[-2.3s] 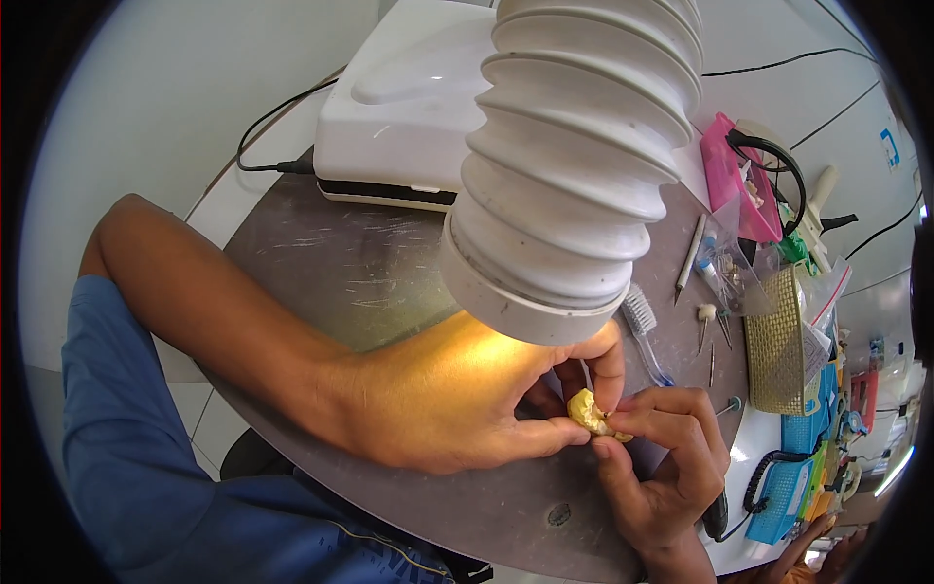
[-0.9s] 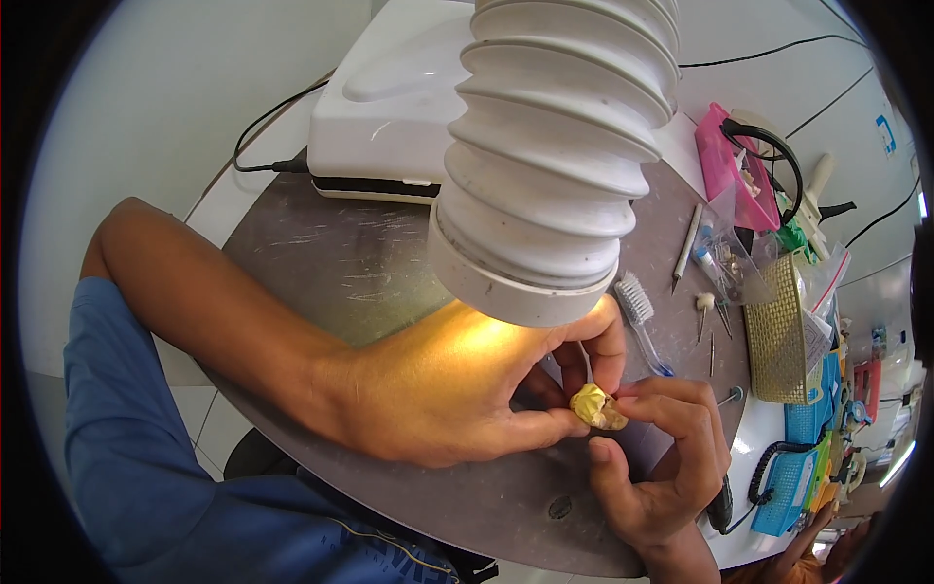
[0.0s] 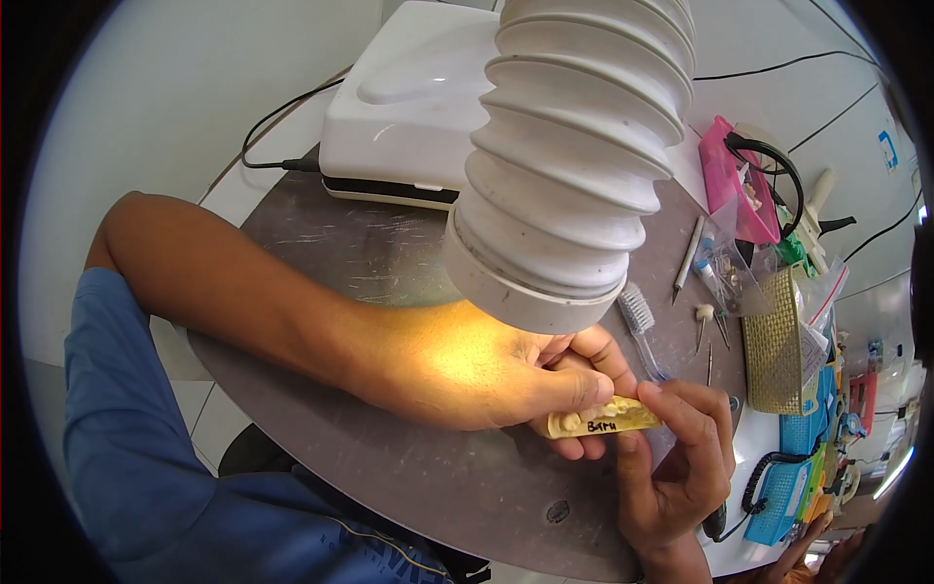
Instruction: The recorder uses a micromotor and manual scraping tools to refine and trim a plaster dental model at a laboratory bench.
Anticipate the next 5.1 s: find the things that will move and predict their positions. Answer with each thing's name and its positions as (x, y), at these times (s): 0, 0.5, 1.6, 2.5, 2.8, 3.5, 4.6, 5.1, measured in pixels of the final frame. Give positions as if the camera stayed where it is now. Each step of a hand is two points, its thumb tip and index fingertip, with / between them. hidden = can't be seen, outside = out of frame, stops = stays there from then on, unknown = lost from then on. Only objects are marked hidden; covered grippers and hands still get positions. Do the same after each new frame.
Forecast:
left hand: (629, 388)/(626, 412) (633, 394)/(618, 428) (632, 402)/(616, 387) (594, 425)/(603, 363) (606, 419)/(604, 369) (593, 422)/(603, 374) (594, 429)/(614, 385) (588, 448)/(623, 388)
right hand: (621, 432)/(650, 387) (606, 436)/(643, 394) (614, 444)/(653, 405) (591, 448)/(621, 399) (591, 448)/(629, 391) (594, 449)/(638, 390) (603, 441)/(641, 400) (600, 446)/(640, 420)

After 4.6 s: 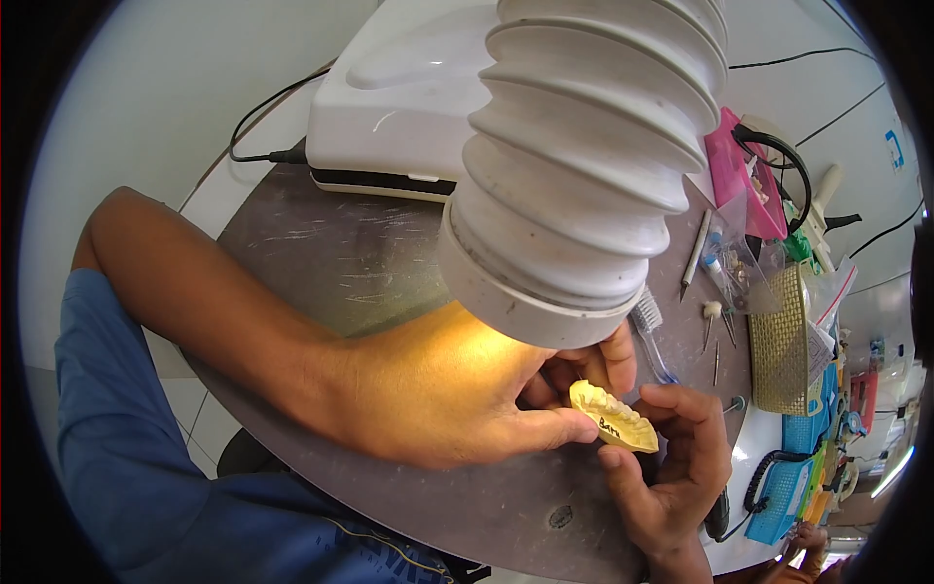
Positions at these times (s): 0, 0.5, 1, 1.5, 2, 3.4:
left hand: (599, 435)/(620, 388) (593, 455)/(629, 391) (597, 451)/(621, 401) (597, 448)/(628, 405) (579, 445)/(619, 413) (595, 429)/(616, 392)
right hand: (608, 445)/(647, 402) (604, 449)/(646, 423) (603, 452)/(640, 426) (595, 456)/(651, 420) (593, 458)/(652, 421) (629, 468)/(656, 414)

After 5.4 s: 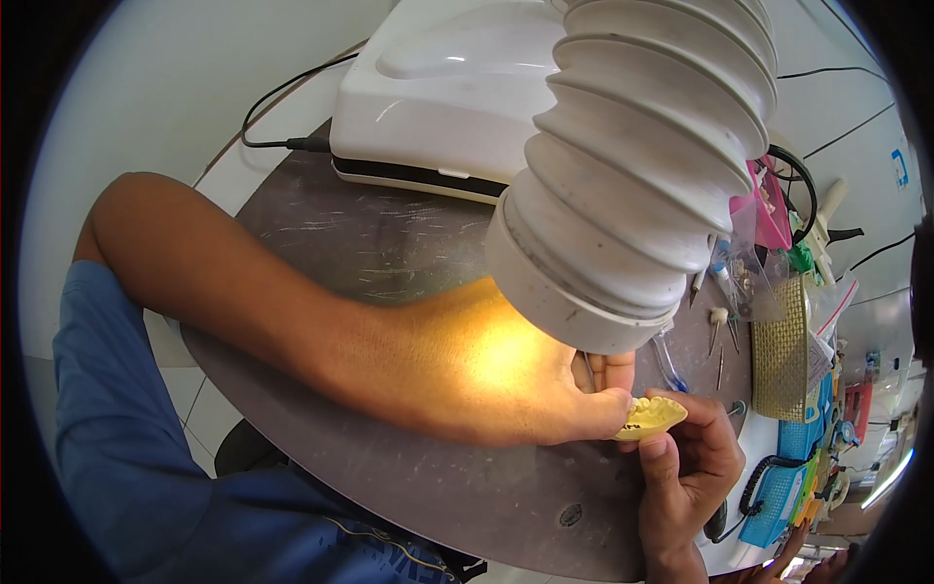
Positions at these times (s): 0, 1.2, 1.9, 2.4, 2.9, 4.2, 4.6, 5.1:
yellow plaster dental model: (647, 418) (630, 431) (632, 431) (641, 432) (642, 431) (576, 421) (603, 427) (593, 425)
small black square of articulating paper: hidden hidden hidden hidden hidden (756, 258) (758, 273) (761, 304)
left hand: (644, 419)/(587, 398) (634, 398)/(588, 406) (636, 407)/(567, 425) (642, 421)/(590, 420) (636, 428)/(602, 417) (560, 422)/(571, 400) (590, 416)/(594, 395) (583, 422)/(593, 404)
right hand: (651, 429)/(656, 397) (648, 447)/(663, 405) (645, 450)/(663, 406) (639, 452)/(659, 410) (634, 454)/(658, 409) (774, 257)/(760, 240) (768, 248)/(764, 244) (766, 316)/(791, 306)

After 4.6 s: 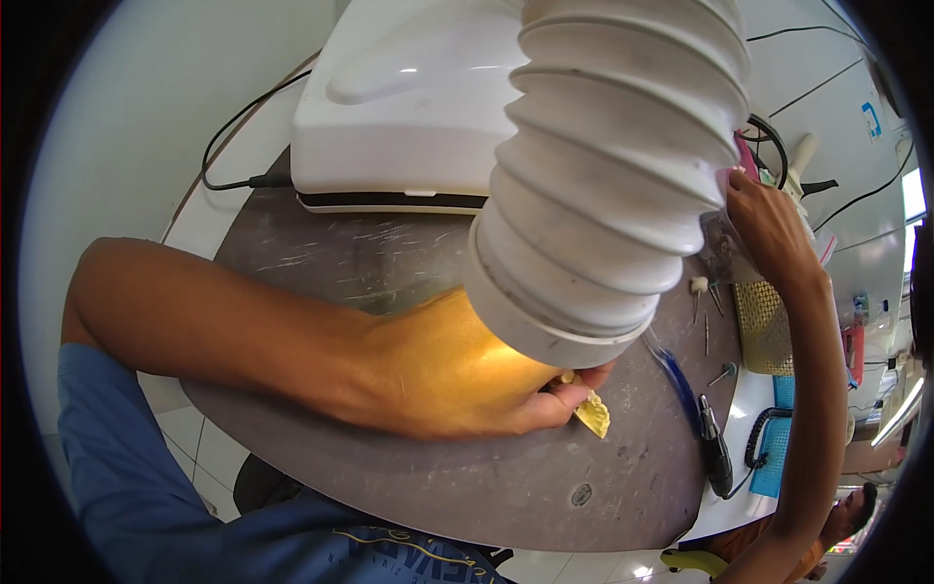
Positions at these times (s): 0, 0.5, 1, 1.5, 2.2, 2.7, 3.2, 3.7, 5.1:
yellow plaster dental model: (588, 409) (578, 409) (583, 411) (580, 405) (590, 402) (597, 399) (617, 392) stops
small black square of articulating paper: (725, 234) (731, 269) (640, 349) stops
left hand: (574, 399)/(575, 380) (568, 407)/(575, 389) (563, 413)/(589, 388) (531, 402)/(583, 354) (609, 430)/(642, 403) (589, 428)/(609, 374) (613, 412)/(602, 378) (622, 437)/(614, 401) (625, 406)/(604, 377)
right hand: (734, 204)/(728, 200) (737, 279)/(761, 267) (635, 372)/(643, 351) (584, 434)/(633, 378) (583, 436)/(614, 397) (626, 409)/(618, 391) (639, 431)/(644, 375) (631, 430)/(637, 381) (627, 428)/(635, 381)

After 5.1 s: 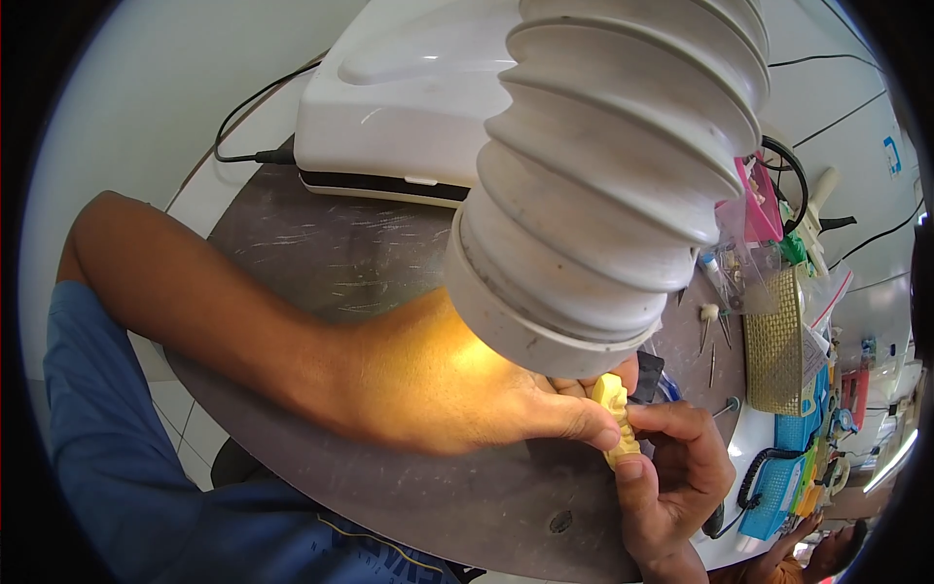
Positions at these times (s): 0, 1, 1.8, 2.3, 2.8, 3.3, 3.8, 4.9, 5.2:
yellow plaster dental model: (617, 419) (609, 410) (604, 418) (600, 418) (598, 422) stops
left hand: (629, 434)/(610, 401) (606, 442)/(596, 403) (600, 436)/(596, 397) (591, 444)/(596, 398) (590, 447)/(609, 413) (588, 450)/(610, 416) (589, 450)/(613, 416) (584, 439)/(612, 416) (591, 445)/(619, 408)
right hand: (628, 458)/(642, 410) (620, 427)/(629, 419) (620, 429)/(631, 415) (613, 434)/(631, 418) (610, 440)/(631, 422) (616, 440)/(633, 423) (612, 442)/(632, 423) (612, 448)/(638, 417) (626, 440)/(638, 405)

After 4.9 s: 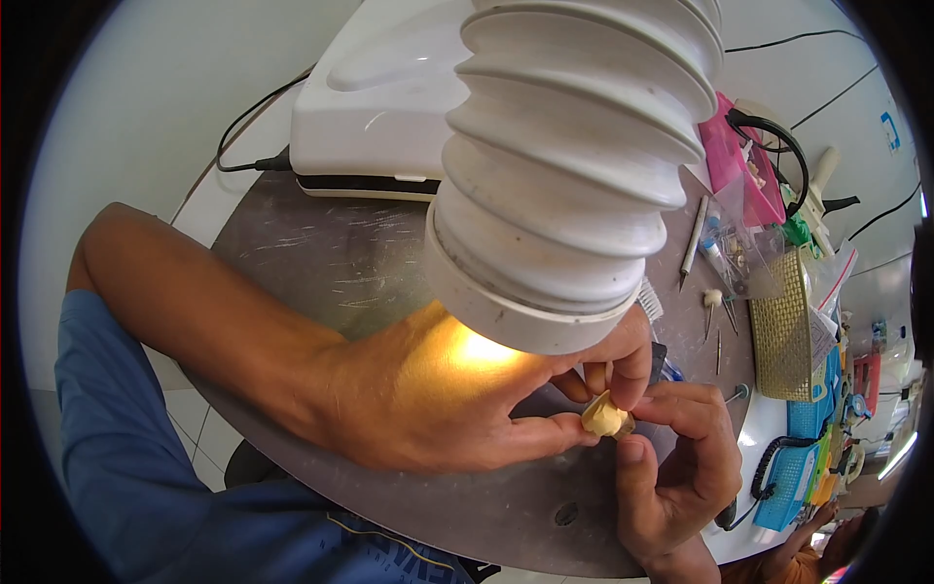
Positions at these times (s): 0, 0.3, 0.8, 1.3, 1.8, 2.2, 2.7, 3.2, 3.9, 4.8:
yellow plaster dental model: (606, 416) (605, 416) (594, 426) (610, 417) (627, 397) (626, 400) (626, 400) (620, 411) (613, 421) (590, 396)
left hand: (587, 428)/(613, 404) (593, 434)/(620, 395) (594, 436)/(607, 421) (592, 436)/(615, 397) (619, 423)/(622, 354) (617, 435)/(622, 374) (615, 428)/(614, 383) (598, 442)/(595, 379) (602, 457)/(590, 405) (550, 414)/(578, 373)
right hand: (617, 437)/(643, 405) (630, 428)/(642, 394) (616, 431)/(631, 393) (635, 431)/(639, 386) (633, 425)/(631, 376) (642, 425)/(632, 376) (647, 425)/(631, 378) (638, 437)/(644, 391) (639, 452)/(655, 401) (682, 404)/(703, 369)

